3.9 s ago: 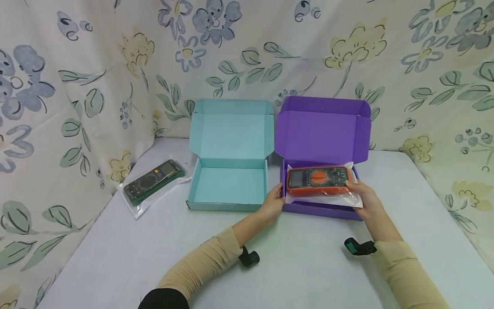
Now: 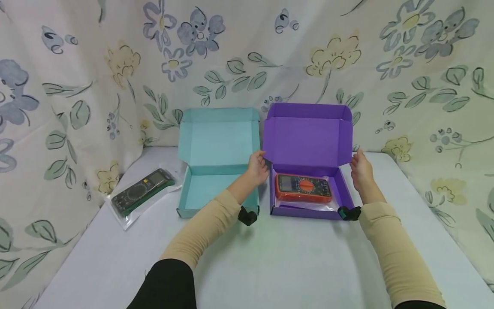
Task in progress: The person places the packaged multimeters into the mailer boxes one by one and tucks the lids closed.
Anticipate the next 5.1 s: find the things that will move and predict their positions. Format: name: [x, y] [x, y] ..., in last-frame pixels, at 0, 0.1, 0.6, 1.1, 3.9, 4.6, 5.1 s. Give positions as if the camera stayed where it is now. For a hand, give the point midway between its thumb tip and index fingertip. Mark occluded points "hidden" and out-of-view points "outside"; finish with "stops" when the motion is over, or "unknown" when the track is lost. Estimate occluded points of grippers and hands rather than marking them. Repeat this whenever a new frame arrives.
purple mailer box: [308, 163] [309, 163] [309, 163] [311, 162] [315, 184] stops
left hand: [264, 156] [263, 154] [265, 149] [270, 147] [279, 166] [277, 175] [277, 182]

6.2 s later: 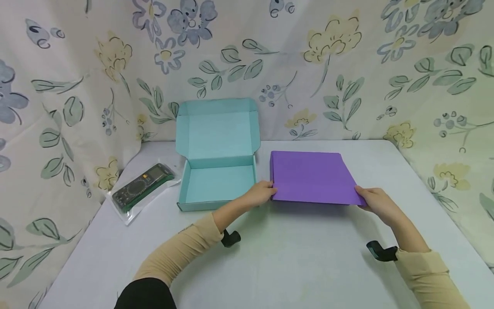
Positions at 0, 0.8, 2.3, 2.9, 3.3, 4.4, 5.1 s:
right hand: [359, 192] [359, 195] [357, 194] [356, 187] [351, 188] [348, 191] [348, 192]

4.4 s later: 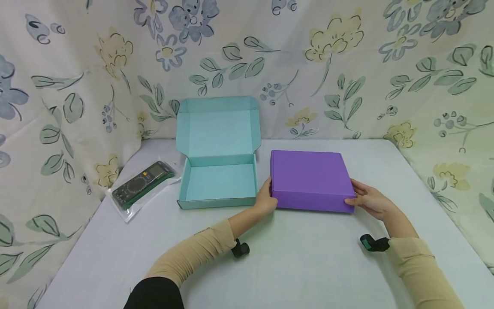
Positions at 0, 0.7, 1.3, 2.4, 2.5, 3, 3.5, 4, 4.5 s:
left hand: [270, 190] [271, 190] [272, 189] [272, 177] [271, 177] [261, 177] [245, 176] [223, 177] [199, 180]

